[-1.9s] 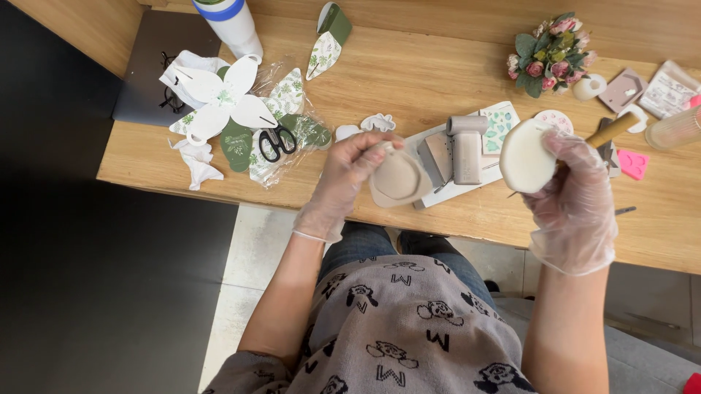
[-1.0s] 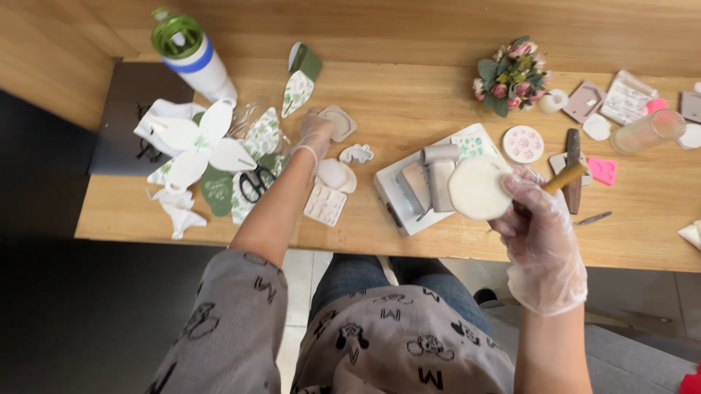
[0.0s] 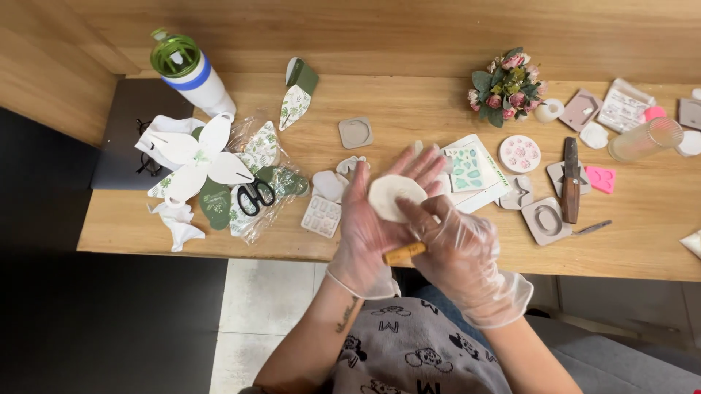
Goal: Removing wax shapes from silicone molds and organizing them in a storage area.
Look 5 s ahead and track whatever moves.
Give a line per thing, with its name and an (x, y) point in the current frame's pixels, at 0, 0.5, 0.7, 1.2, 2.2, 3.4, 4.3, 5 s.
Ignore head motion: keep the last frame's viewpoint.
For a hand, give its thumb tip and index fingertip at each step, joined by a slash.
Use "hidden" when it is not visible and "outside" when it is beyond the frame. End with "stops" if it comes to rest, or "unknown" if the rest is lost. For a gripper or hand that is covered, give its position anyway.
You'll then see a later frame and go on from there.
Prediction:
round white wax disc: (396, 198) (395, 209) (396, 206) (425, 178) (402, 186) (411, 185) (411, 188) (386, 172)
wooden-handled awl: (407, 252) (460, 204) (455, 200) (477, 214) (459, 212) (472, 187) (475, 199) (497, 175)
left hand: (358, 157)/(412, 144) (352, 146)/(427, 148) (352, 143)/(427, 142) (419, 179)/(419, 144) (366, 152)/(415, 141) (397, 147)/(433, 148) (378, 143)/(428, 159) (342, 136)/(406, 137)
right hand: (405, 221)/(407, 200) (426, 209)/(426, 196) (418, 207)/(424, 201) (428, 205)/(436, 195) (422, 197)/(419, 204) (443, 161)/(444, 178) (454, 166)/(442, 154) (530, 169)/(481, 158)

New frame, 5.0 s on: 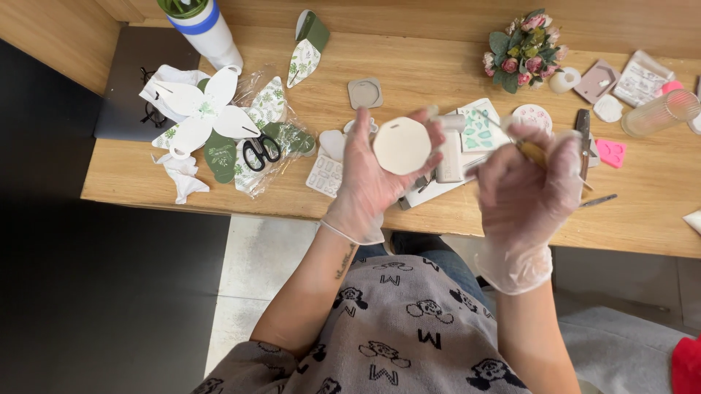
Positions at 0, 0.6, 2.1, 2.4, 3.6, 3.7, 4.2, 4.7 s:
round white wax disc: (401, 146) (371, 153) (424, 166) (424, 168) (429, 196) (431, 201) (471, 192) (453, 200)
wooden-handled awl: (526, 148) (441, 156) (544, 199) (486, 223) (491, 193) (483, 195) (523, 212) (513, 203)
left hand: (359, 104)/(425, 110) (344, 114)/(383, 108) (387, 130)/(435, 124) (396, 134)/(437, 124) (417, 143)/(431, 163) (415, 145)/(436, 172) (415, 162)/(423, 169) (441, 195)/(440, 184)
right hand: (562, 143)/(510, 130) (413, 147)/(409, 141) (523, 164)/(501, 189) (486, 206)/(491, 137) (466, 174)/(456, 179) (453, 184)/(450, 195) (491, 199)/(491, 198) (481, 191)/(477, 196)

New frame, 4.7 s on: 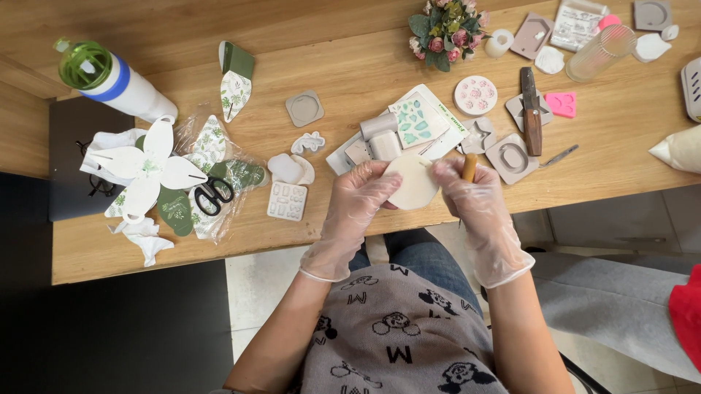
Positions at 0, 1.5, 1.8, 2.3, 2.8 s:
round white wax disc: (411, 182) (263, 185) (238, 187) (299, 100) (304, 79)
wooden-handled awl: (469, 171) (317, 71) (313, 75) (305, 81) (305, 81)
left hand: (397, 180)/(396, 169) (245, 181)/(254, 173) (233, 191)/(228, 179) (295, 99)/(294, 94) (301, 92)/(302, 75)
right hand: (435, 166)/(433, 172) (306, 72)/(317, 86) (351, 97)/(359, 88) (340, 50)/(349, 54) (444, 115)/(436, 120)

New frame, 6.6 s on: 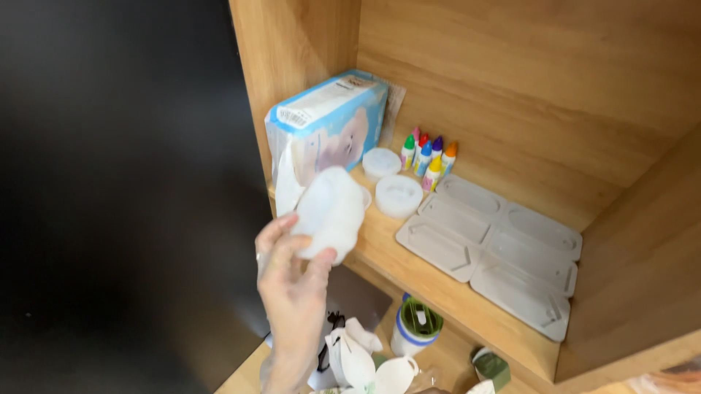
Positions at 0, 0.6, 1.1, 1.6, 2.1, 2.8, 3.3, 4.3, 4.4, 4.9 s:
large irregular white silicone mold: (329, 214) (316, 213) (315, 210) (325, 216) (356, 174) stops
round white silicone mold with flower-shaped cavity: (399, 195) (381, 175) (367, 166) (369, 156) (408, 177) (405, 288) (416, 363) outside outside outside
left hand: (335, 247)/(321, 241) (318, 251)/(301, 246) (311, 245)/(299, 243) (321, 257)/(304, 250) (357, 211)/(343, 200) (388, 298)/(401, 248) (387, 345)/(410, 306) (465, 359)/(524, 389) (472, 364)/(530, 392) (473, 364)/outside

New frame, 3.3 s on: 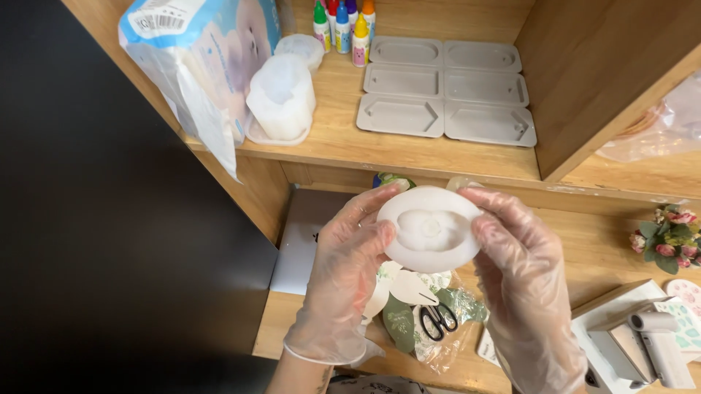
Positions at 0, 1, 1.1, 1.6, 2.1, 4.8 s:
round white silicone mold with flower-shaped cavity: (429, 229) (540, 252) (547, 252) (534, 258) (504, 252) hidden
left hand: (393, 233)/(396, 191) (461, 210)/(515, 208) (468, 211)/(521, 208) (468, 211)/(521, 212) (444, 209)/(496, 205) (397, 96)/(359, 46)
right hand: (476, 231)/(469, 197) (524, 269)/(538, 287) (533, 269)/(542, 287) (570, 270)/(558, 293) (551, 273)/(535, 288) unknown

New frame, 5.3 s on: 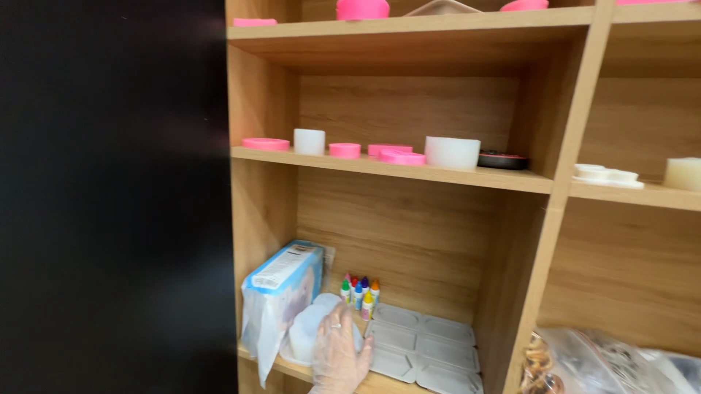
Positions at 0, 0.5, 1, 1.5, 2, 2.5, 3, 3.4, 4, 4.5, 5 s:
small white cylindrical silicone mold: (309, 141) (309, 141) (305, 150) (312, 192) (319, 214) (336, 238) (352, 251) (336, 260) (345, 274) stops

